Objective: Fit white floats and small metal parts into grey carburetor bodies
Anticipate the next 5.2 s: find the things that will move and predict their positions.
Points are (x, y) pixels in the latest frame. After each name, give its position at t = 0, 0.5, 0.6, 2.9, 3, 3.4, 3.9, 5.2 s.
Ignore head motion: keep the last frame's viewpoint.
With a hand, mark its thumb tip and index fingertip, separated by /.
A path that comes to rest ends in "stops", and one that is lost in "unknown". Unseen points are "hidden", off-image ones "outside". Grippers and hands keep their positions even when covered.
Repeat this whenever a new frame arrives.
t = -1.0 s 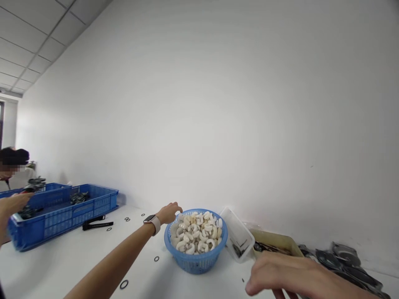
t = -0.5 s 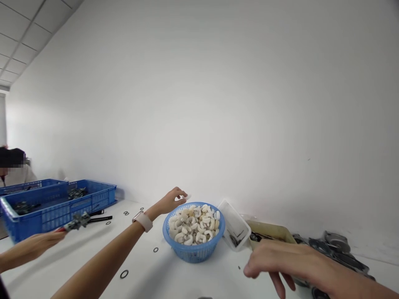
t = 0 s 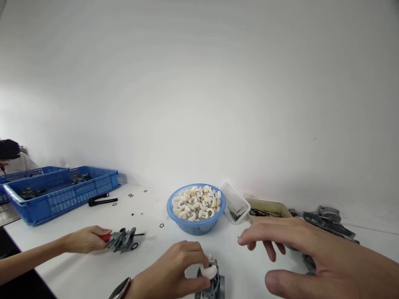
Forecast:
grey carburetor body: (212, 285) (212, 285) (212, 285) (219, 277) (213, 283) (209, 283) (211, 282) (210, 279)
white plastic float: (209, 269) (205, 267) (201, 250) (218, 275) (211, 277) (207, 274) (208, 275) (207, 271)
small metal pin: hidden hidden hidden hidden hidden hidden (215, 262) (214, 271)
left hand: (208, 284)/(211, 275) (201, 275)/(210, 249) (199, 256)/(203, 236) (222, 296)/(225, 275) outside/(218, 270) (209, 293)/(214, 270) (207, 287)/(214, 271) (212, 284)/(213, 270)
right hand: (266, 277)/(243, 243) (260, 275)/(238, 243) (255, 271)/(236, 241) unknown

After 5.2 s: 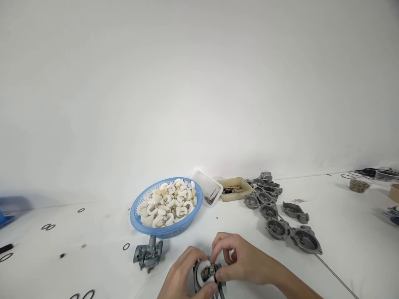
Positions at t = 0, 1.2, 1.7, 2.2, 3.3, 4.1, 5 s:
grey carburetor body: (209, 278) (243, 235) (367, 242) hidden hidden hidden (354, 238)
white plastic float: (204, 273) (247, 229) (373, 237) hidden hidden hidden hidden
grey carburetor body: (148, 254) (148, 254) (148, 254) (149, 257) (201, 283) (197, 289) (210, 284)
white plastic float: hidden hidden hidden hidden hidden (179, 197) (198, 263)
left hand: (213, 282)/(208, 266) (141, 234)/(133, 244) (132, 249)/(124, 255) (118, 276)/(140, 249) (195, 266)/(190, 269) (184, 283)/(186, 269) outside/(209, 253)
right hand: (217, 283)/(211, 268) (245, 236)/(241, 213) (356, 226)/(355, 221) (216, 263)/(210, 242) (207, 261)/(217, 271) (180, 198)/(179, 195) (200, 270)/(198, 271)

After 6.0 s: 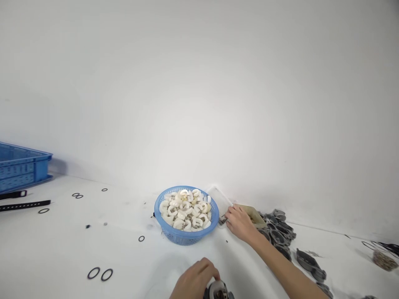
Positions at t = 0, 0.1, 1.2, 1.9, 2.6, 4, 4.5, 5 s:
grey carburetor body: (219, 292) (219, 291) (220, 292) outside (224, 298) (222, 294) stops
white plastic float: (217, 289) (217, 289) (218, 290) (216, 298) (219, 296) (217, 292) stops
small metal pin: hidden hidden hidden (232, 272) (225, 285) (226, 289) (227, 292) (227, 293)
right hand: (229, 220)/(227, 221) (224, 218)/(225, 221) (217, 219)/(220, 217) (232, 272)/(232, 271) (225, 278)/(227, 280) outside/(222, 283) outside/(224, 289) outside/(225, 290)

